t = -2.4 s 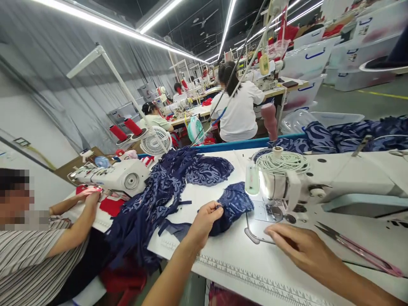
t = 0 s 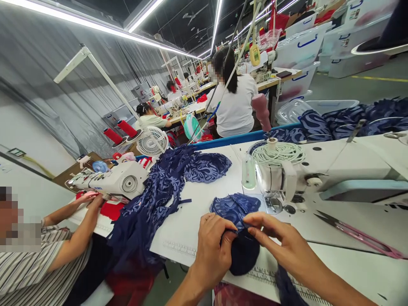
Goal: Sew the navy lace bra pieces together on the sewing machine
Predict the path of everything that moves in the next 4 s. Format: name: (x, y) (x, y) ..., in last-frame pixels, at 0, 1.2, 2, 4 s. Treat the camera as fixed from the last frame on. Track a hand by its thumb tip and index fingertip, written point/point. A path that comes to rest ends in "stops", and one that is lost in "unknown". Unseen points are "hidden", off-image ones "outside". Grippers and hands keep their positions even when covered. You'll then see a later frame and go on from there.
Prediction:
right hand: (248, 227)/(243, 222) (252, 234)/(241, 232) (250, 232)/(254, 239) (310, 216)/(300, 225)

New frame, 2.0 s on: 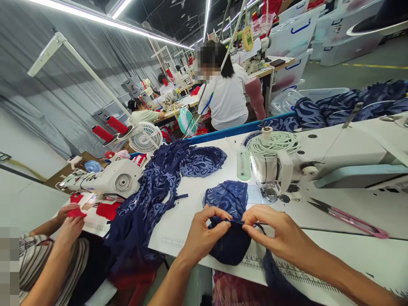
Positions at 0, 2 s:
right hand: (246, 224)/(251, 231) (304, 204)/(295, 213)

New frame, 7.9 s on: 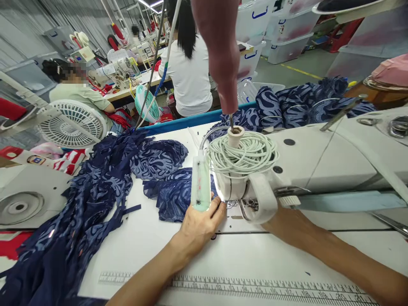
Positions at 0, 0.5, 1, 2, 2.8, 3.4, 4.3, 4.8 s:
navy lace bra piece: (178, 196) (176, 194) (175, 195) (201, 252) (212, 286) outside outside outside
left hand: (217, 210)/(228, 206) (210, 211)/(223, 209) (209, 209)/(224, 204) (198, 244)/(208, 251) (219, 267)/(213, 260) (143, 291)/(153, 294) (169, 297)/(181, 299) (172, 280)/(180, 284)

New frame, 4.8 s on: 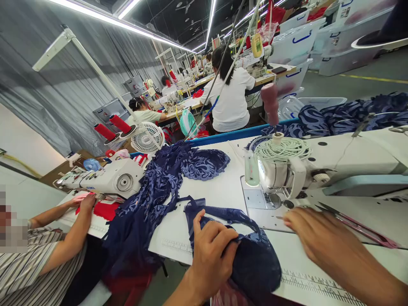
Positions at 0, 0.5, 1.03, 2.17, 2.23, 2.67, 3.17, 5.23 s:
navy lace bra piece: (245, 255) (252, 251) (253, 249) (245, 248) (243, 247) (233, 245) (235, 252) (225, 224)
pink thread snips: (361, 228) (326, 245) (275, 256) (337, 216) stops
left hand: (230, 236)/(237, 237) (236, 241)/(248, 246) (243, 247)/(252, 247) (232, 224)/(231, 229) (231, 222)/(229, 226) (224, 219)/(221, 223) (229, 220)/(226, 226) (270, 226)/(268, 213)
right hand: (294, 223)/(290, 230) (331, 243)/(317, 244) (268, 256)/(285, 276) unknown

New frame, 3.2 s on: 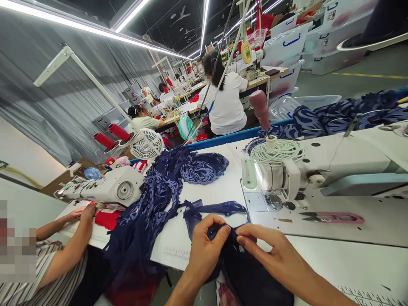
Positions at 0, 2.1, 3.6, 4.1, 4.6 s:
navy lace bra piece: (237, 258) (227, 229) (236, 221) (253, 212) (262, 214)
left hand: (229, 225)/(227, 231) (272, 230)/(270, 216) (273, 216)/(274, 209) (250, 208)/(257, 209) (262, 215)/(272, 217)

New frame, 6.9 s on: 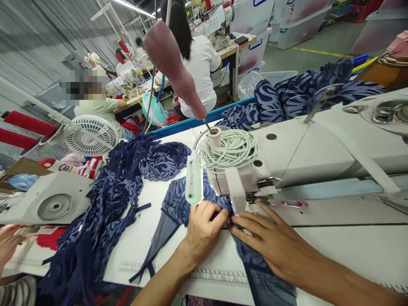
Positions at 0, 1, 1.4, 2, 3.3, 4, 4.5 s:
navy lace bra piece: (222, 212) (219, 211) (215, 208) (215, 204) (207, 201) (198, 207) (197, 207)
left hand: (223, 214)/(228, 211) (226, 222)/(235, 212) (225, 218)/(233, 209) (216, 214)/(226, 215) (226, 217)/(233, 215) stops
right hand: (256, 243)/(230, 231) (250, 251)/(232, 240) (254, 251)/(231, 238) (251, 241)/(225, 226) (247, 240)/(234, 229) (244, 240)/(232, 221) (246, 243)/(235, 230)

